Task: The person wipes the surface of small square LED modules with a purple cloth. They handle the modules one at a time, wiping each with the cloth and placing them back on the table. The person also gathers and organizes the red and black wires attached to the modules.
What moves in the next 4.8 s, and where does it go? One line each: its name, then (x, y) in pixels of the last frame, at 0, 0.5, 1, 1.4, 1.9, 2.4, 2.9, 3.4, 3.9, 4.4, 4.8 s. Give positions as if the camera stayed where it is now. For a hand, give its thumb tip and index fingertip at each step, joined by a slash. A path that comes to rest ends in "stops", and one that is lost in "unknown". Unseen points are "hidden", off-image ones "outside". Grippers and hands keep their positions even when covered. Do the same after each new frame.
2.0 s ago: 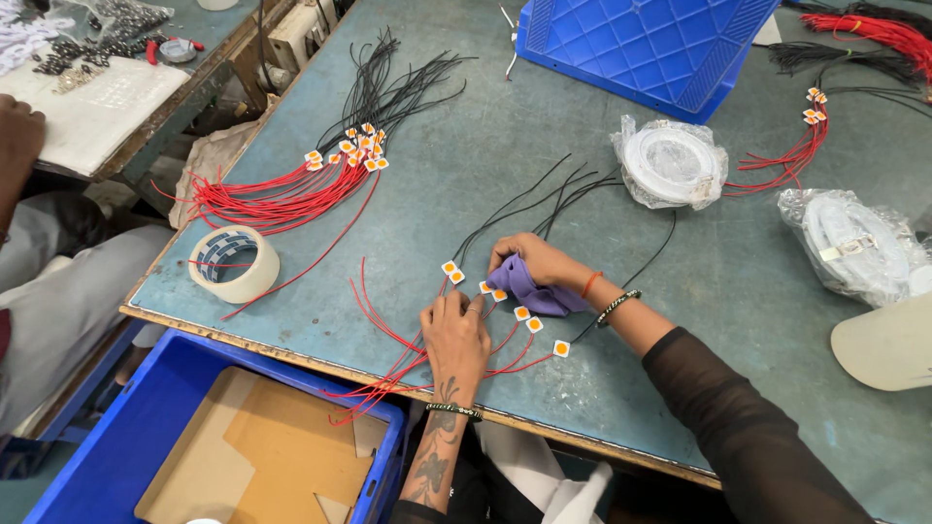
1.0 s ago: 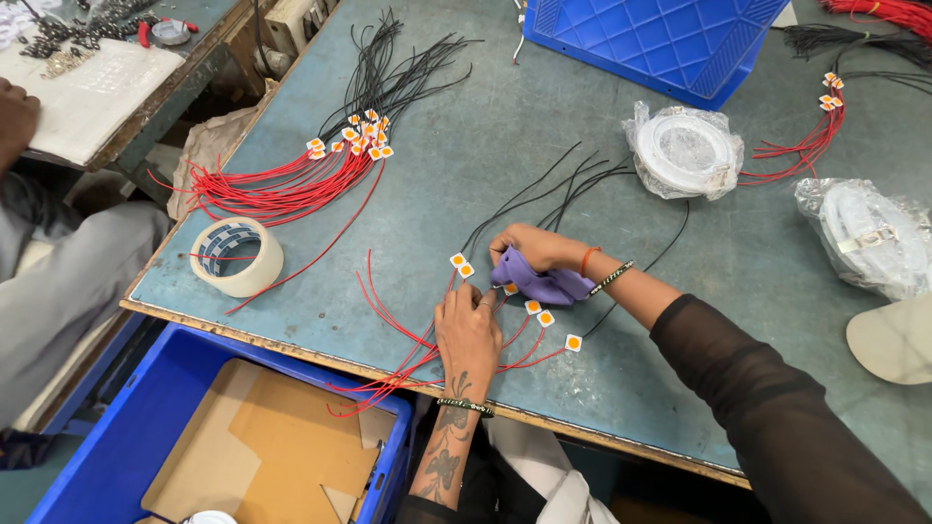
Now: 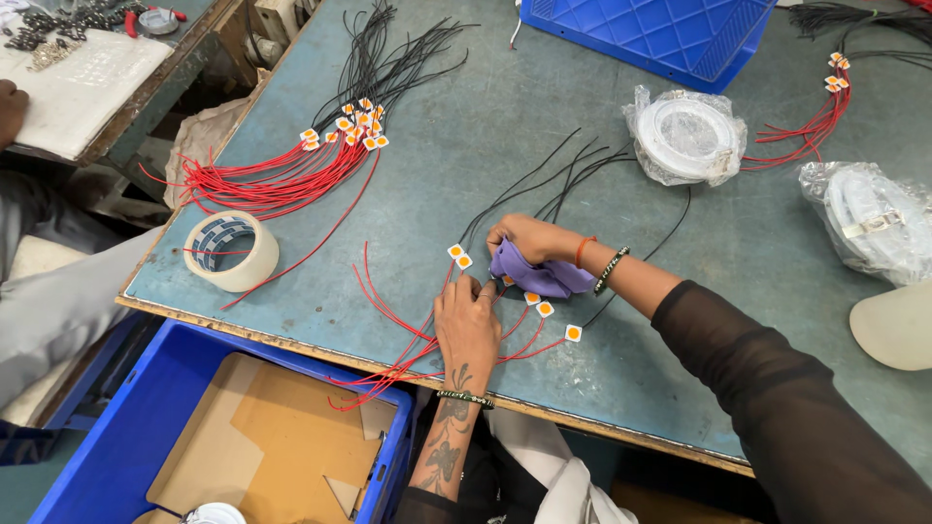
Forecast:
purple cloth: (536, 272) (536, 271) (538, 270) (538, 269) (550, 254) (542, 261) (543, 264) (543, 260) (540, 262) (542, 260) (562, 261)
right hand: (502, 268)/(508, 262) (505, 272)/(511, 263) (502, 269)/(511, 263) (504, 269)/(510, 261) (512, 250)/(523, 248) (509, 258)/(512, 253) (509, 254)/(511, 249) (508, 255)/(509, 252) (504, 256)/(508, 251) (508, 254)/(507, 250) (536, 244)/(533, 241)

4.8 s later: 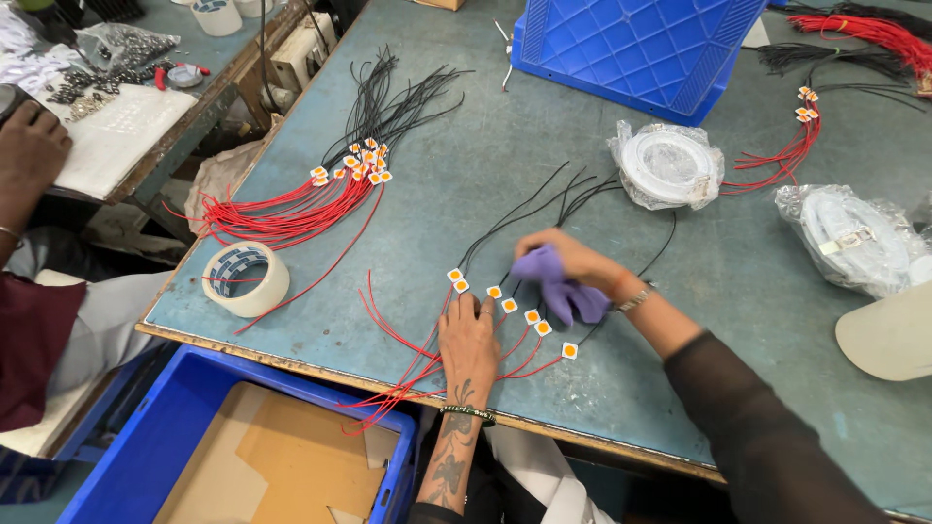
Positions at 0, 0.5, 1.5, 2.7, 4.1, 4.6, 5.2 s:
purple cloth: (558, 285) (623, 298) (615, 289) (640, 288) (600, 302) (613, 300) (610, 298)
small bunch of wired LED modules: (532, 316) (521, 318) (531, 320) outside hidden hidden hidden
left hand: (482, 328)/(488, 297) (478, 319)/(476, 302) (500, 360)/(502, 343) outside unknown
right hand: (533, 270)/(530, 267) (613, 265)/(608, 268) (610, 255)/(604, 254) (644, 245)/(635, 248) (598, 272)/(589, 260) (625, 263)/(605, 254) (603, 260)/(601, 260)

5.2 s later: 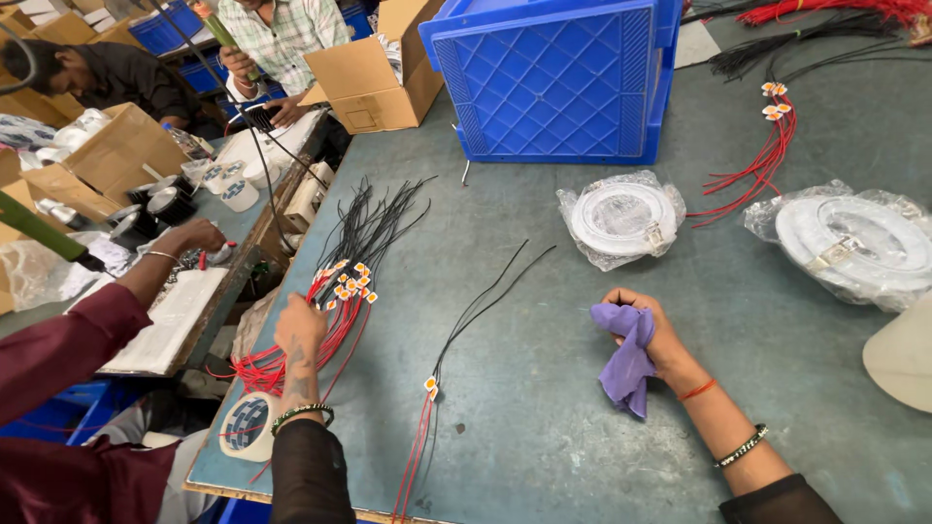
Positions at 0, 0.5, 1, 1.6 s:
purple cloth: (626, 357) (587, 376) (593, 395) (599, 397)
left hand: (320, 302)/(302, 303) (351, 324)/(340, 317) (331, 301)/(310, 294) (365, 326)/(347, 320)
right hand: (606, 318)/(605, 317) (579, 348)/(574, 336) (591, 372)/(564, 356) (591, 387)/(555, 360)

